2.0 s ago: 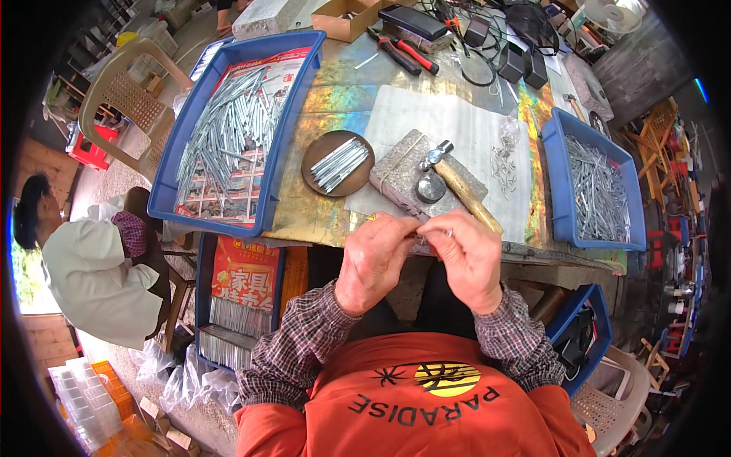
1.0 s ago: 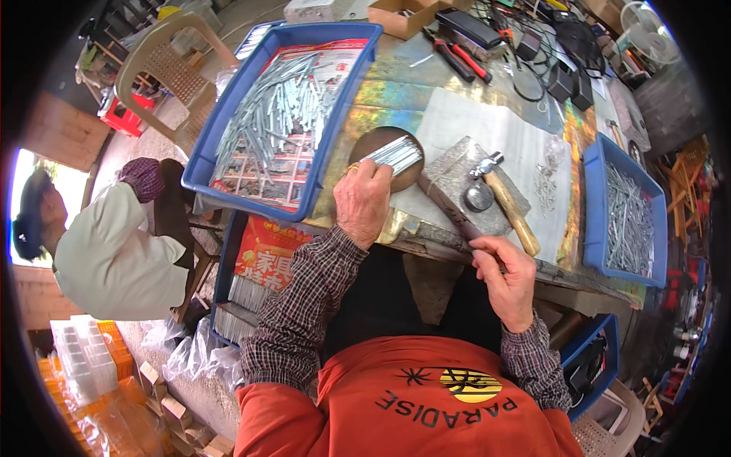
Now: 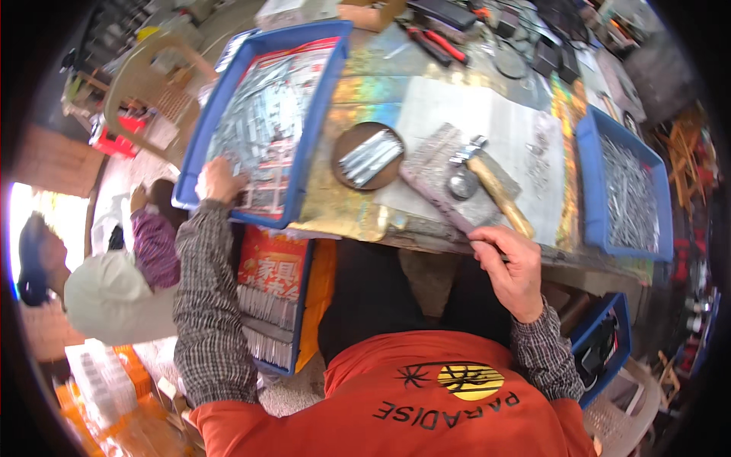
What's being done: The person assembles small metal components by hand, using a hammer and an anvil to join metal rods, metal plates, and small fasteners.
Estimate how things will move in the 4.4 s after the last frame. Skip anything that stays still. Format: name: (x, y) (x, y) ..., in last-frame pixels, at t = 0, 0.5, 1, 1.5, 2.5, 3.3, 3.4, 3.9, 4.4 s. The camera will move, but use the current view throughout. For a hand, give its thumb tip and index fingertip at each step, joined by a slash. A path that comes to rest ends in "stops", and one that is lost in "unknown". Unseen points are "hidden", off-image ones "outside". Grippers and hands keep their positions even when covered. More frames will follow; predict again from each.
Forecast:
thin metal rod: hidden hidden (294, 148) (348, 163) (434, 195) (437, 202) stops
left hand: (244, 177)/(226, 171) (215, 167)/(214, 167) (300, 165)/(301, 164) (356, 181)/(359, 173) (438, 200)/(441, 191) (440, 206)/(443, 197) stops
right hand: (478, 244)/(475, 237) (552, 204)/(553, 198) (535, 198)/(535, 194) (540, 205)/(543, 202) (514, 225)/(515, 221) (473, 234)/(476, 230) (472, 234)/(476, 231) (475, 230)/(477, 232) (476, 227)/(478, 231)

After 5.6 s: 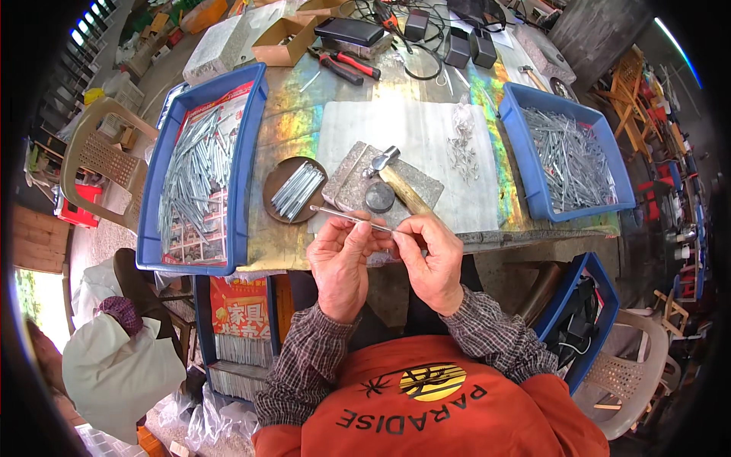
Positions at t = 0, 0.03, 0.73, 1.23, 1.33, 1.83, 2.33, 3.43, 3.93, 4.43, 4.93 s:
wooden-handled hammer: (403, 192) (403, 192) (403, 192) (403, 192) (403, 192) (403, 192) (403, 192) (443, 185) (429, 209) (451, 200) (440, 193)
thin metal rod: (352, 218) (352, 219) (347, 179) (353, 182) (354, 182) (377, 181) (381, 201) (389, 202) (390, 205) (391, 205) (362, 199)
left hand: (359, 225)/(361, 218) (359, 224)/(361, 218) (359, 183)/(360, 177) (360, 187)/(362, 182) (362, 189)/(362, 181) (373, 197)/(371, 183) (371, 199)/(375, 184) (373, 194)/(373, 184) (377, 191)/(373, 185) (375, 193)/(373, 184) (359, 187)/(358, 180)
right hand: (398, 233)/(400, 232) (397, 232)/(399, 231) (416, 230)/(418, 224) (414, 231)/(419, 224) (414, 231)/(418, 224) (384, 191)/(378, 165) (387, 226)/(384, 210) (464, 221)/(471, 201) (452, 241)/(456, 222) (461, 245)/(474, 221) (457, 219)/(465, 204)

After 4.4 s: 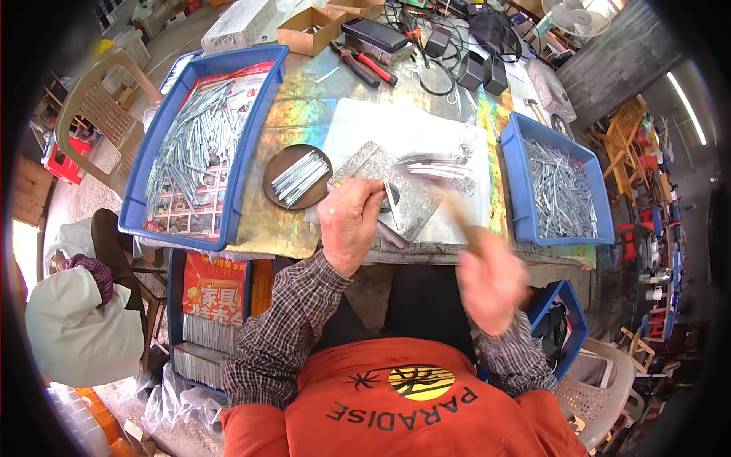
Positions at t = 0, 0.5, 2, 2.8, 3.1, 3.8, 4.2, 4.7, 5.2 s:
wooden-handled hammer: (455, 208) (440, 201) (421, 197) stops
thin metal rod: (393, 205) (366, 195) (358, 217) (307, 187) hidden hidden hidden hidden hidden
thin metal rod: hidden hidden hidden hidden hidden hidden (231, 168) (297, 176) (335, 186)
left hand: (379, 191)/(379, 182) (364, 183)/(364, 176) (333, 228)/(335, 220) (238, 182)/(239, 176) (192, 199)/(183, 202) (170, 194)/(164, 194) (237, 182)/(237, 175) (304, 197)/(304, 189) (344, 199)/(347, 194)
right hand: (457, 251)/(473, 230) (452, 228)/(462, 214) (385, 246)/(385, 221) (408, 250)/(405, 243) (401, 252)/(398, 245) (450, 228)/(449, 221) (469, 207)/(467, 201) (462, 200)/(464, 198) (471, 207)/(474, 204)

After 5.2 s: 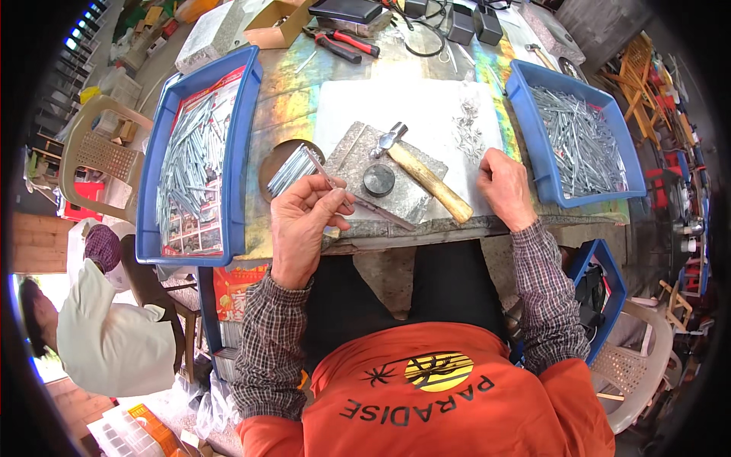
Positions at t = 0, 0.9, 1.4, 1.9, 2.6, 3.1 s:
thin metal rod: (327, 177) (357, 190) (360, 201) (357, 200) (337, 172) (347, 160)
left hand: (338, 190)/(342, 183) (369, 200)/(371, 191) (368, 208)/(370, 197) (372, 211)/(369, 204) (351, 176)/(350, 169) (361, 167)/(362, 163)
right hand: (486, 172)/(489, 169) (427, 218)/(425, 212) (405, 226)/(409, 223) (407, 218)/(410, 221) (423, 208)/(429, 205) (429, 205)/(433, 205)

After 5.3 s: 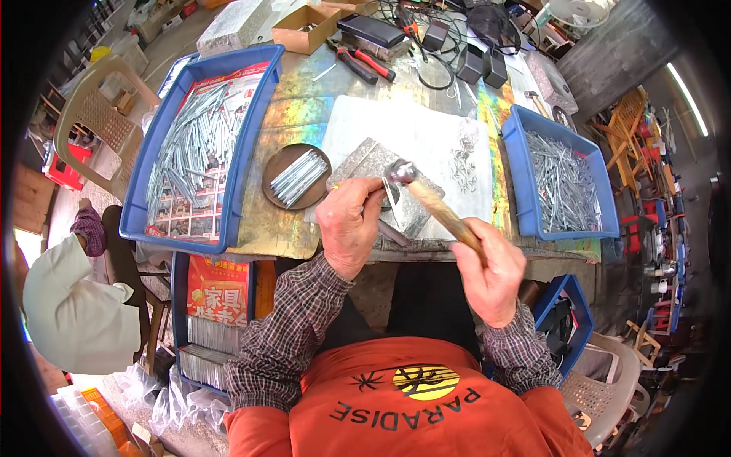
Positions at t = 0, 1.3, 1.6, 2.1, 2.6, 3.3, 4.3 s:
wooden-handled hammer: (440, 211) (444, 204) (433, 194) (417, 190) stops
thin metal rod: (392, 201) (386, 201) (359, 205) (354, 216) (388, 230) (305, 190) hidden
left hand: (378, 191)/(378, 181) (371, 188)/(372, 179) (352, 196)/(353, 186) (346, 208)/(345, 198) (378, 236)/(379, 214) (299, 203)/(301, 195) (192, 173)/(195, 170)
right hand: (455, 242)/(467, 219) (459, 236)/(466, 219) (442, 218)/(453, 197) (431, 219)/(438, 191) (384, 257)/(386, 238) (394, 242)/(394, 221) (404, 248)/(401, 242)

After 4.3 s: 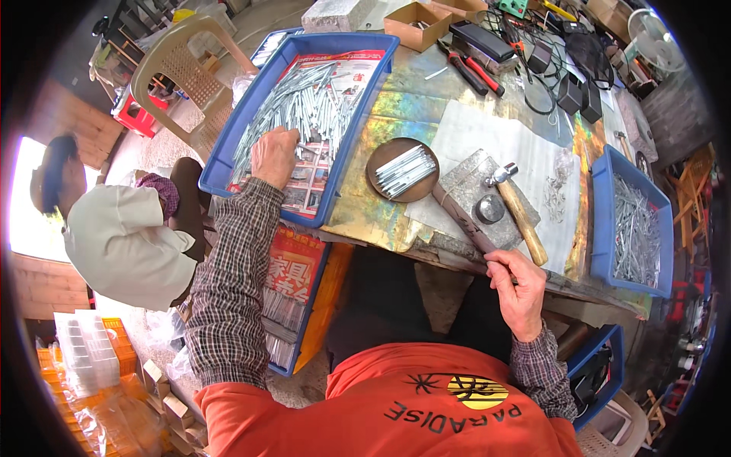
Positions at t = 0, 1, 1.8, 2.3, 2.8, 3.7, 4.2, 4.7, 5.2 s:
thin metal rod: hidden hidden (399, 156) (434, 166) (446, 178) (467, 204) (473, 203) (435, 190) (464, 182)
left hand: (290, 142)/(293, 141) (280, 142)/(281, 133) (407, 173)/(408, 162) (441, 180)/(442, 170) (447, 191)/(450, 182) (475, 218)/(478, 206) (467, 225)/(473, 213) (441, 190)/(439, 182) (468, 185)/(466, 177)
right hand: (492, 264)/(491, 257) (558, 244)/(560, 240) (559, 225)/(559, 226) (562, 224)/(562, 220) (561, 237)/(562, 227) (519, 254)/(514, 247) stops

